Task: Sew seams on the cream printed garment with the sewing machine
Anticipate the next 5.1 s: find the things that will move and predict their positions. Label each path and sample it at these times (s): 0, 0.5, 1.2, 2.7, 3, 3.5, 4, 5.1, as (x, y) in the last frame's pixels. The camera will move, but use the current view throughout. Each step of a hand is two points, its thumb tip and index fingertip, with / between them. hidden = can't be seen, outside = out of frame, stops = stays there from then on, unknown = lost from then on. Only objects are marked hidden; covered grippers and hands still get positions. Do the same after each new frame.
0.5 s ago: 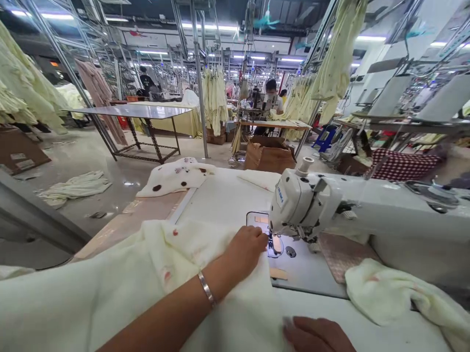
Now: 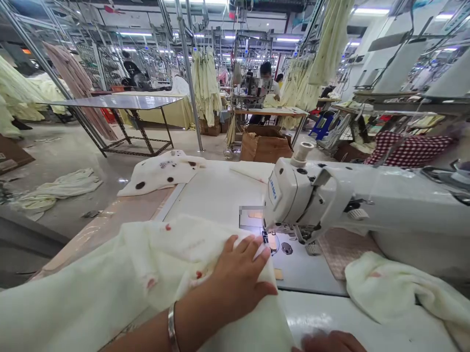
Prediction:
cream printed garment: (162, 279) (166, 275) (185, 287) (134, 301) (114, 322) outside outside (141, 300)
left hand: (279, 288)/(270, 251) (274, 272)/(270, 254) outside/(295, 330) (253, 274)/(250, 269) (244, 335)/(264, 346) outside outside (253, 245)/(254, 247)

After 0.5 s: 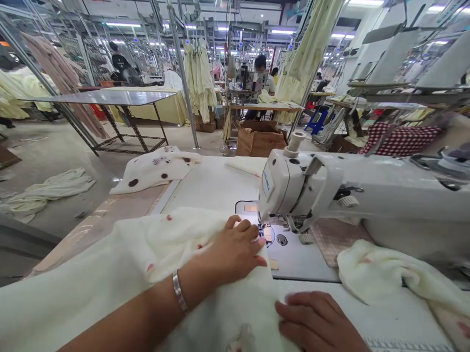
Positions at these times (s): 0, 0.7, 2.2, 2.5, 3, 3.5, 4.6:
cream printed garment: (162, 269) (181, 280) (130, 296) (109, 317) outside outside (137, 295)
left hand: (269, 262)/(265, 245) outside/(289, 315) (249, 265)/(246, 260) (239, 322)/(259, 331) outside outside (249, 237)/(250, 240)
right hand: (293, 340)/(284, 329) outside unknown

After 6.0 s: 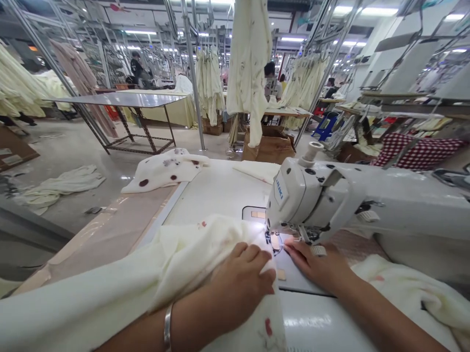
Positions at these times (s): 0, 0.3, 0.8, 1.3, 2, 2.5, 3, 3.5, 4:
cream printed garment: (180, 269) (184, 260) (178, 258) (182, 229) (199, 242) (199, 246) (198, 245) (202, 230) (204, 228)
left hand: (273, 286)/(271, 273) (270, 261)/(269, 259) (259, 237)/(262, 238) (258, 206)/(261, 206) (276, 279)/(274, 287) (267, 288)/(272, 290) (268, 277)/(270, 266) (265, 259)/(268, 240) (271, 259)/(266, 264)
right hand: (292, 245)/(291, 250) (291, 243)/(288, 245) (287, 259)/(287, 261) (298, 246)/(296, 248) (292, 285)/(287, 287) (289, 291)/(284, 296) (282, 294)/(275, 293) (277, 268)/(269, 267) unknown

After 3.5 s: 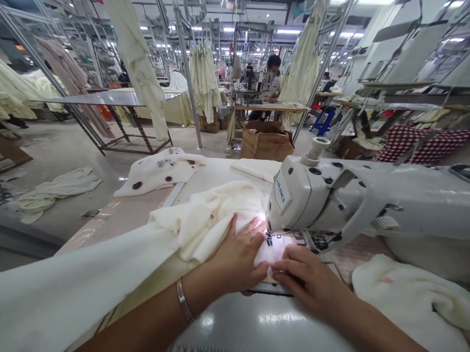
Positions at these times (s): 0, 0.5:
left hand: (266, 263)/(268, 242) (272, 263)/(266, 268)

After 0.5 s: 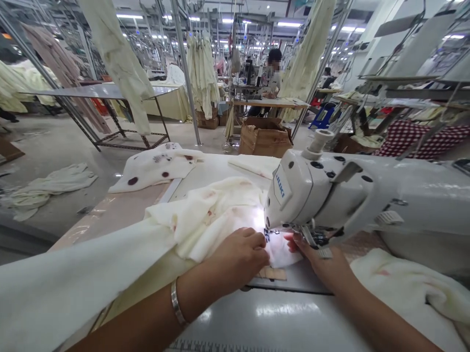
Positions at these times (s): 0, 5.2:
cream printed garment: (198, 230) (53, 301)
left hand: (271, 261)/(265, 265) (264, 269)/(256, 231)

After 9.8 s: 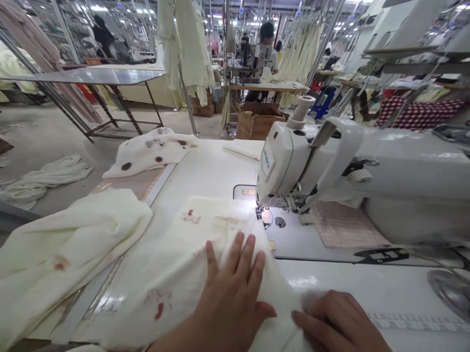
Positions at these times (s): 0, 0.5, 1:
cream printed garment: (140, 254) (142, 252) (128, 246)
cream printed sleeve piece: (268, 303) (268, 298) (229, 274)
left hand: (278, 303)/(266, 255) (275, 311)/(265, 257) (254, 250)/(256, 216)

